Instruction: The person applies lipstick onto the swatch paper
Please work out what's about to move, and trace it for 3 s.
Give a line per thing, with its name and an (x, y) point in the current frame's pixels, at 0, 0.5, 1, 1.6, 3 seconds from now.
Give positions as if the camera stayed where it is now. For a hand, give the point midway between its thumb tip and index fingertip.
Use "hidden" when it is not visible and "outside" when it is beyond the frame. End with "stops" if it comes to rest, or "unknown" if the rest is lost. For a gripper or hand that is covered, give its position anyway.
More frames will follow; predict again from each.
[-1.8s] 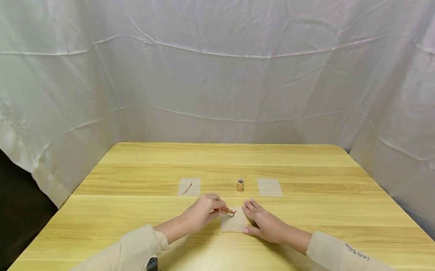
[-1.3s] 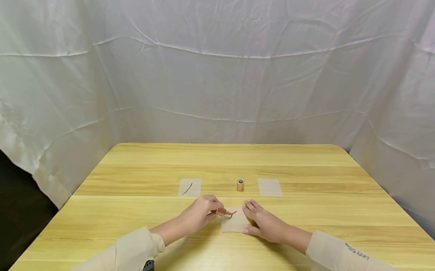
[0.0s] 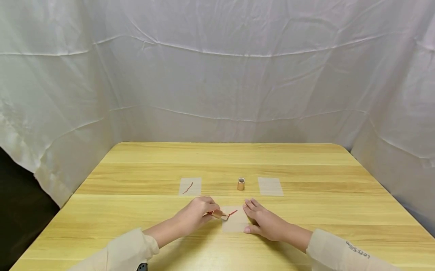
red lipstick in a gold tube: (217, 215) (215, 217) (213, 219) (218, 200) (239, 181)
left hand: (218, 216) (217, 220) (216, 221) (220, 202) (240, 183)

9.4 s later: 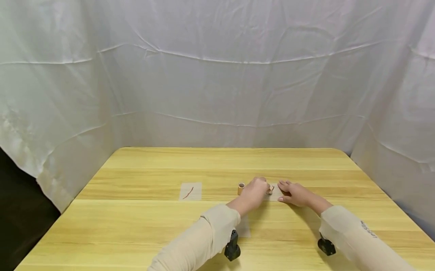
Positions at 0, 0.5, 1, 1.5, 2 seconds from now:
red lipstick in a gold tube: (269, 190) (267, 193) (265, 195) (263, 195) (261, 187)

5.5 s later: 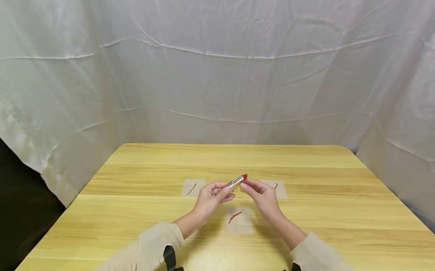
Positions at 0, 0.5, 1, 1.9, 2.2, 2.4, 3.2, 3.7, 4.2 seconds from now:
red lipstick in a gold tube: (235, 184) (236, 186) (235, 191) (234, 191) (234, 193) (234, 195) (237, 190) stops
left hand: (231, 188) (234, 191) (238, 197) stops
right hand: (243, 183) (241, 182) (235, 186) (233, 186) (233, 188) (233, 189) (236, 185) stops

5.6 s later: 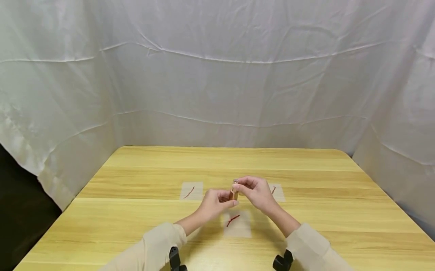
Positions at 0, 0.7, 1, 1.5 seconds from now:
red lipstick in a gold tube: (235, 193) (225, 186) (223, 190) (223, 191)
left hand: (239, 201) (229, 194) (226, 196) (227, 199)
right hand: (235, 186) (243, 177) (244, 180) (243, 185)

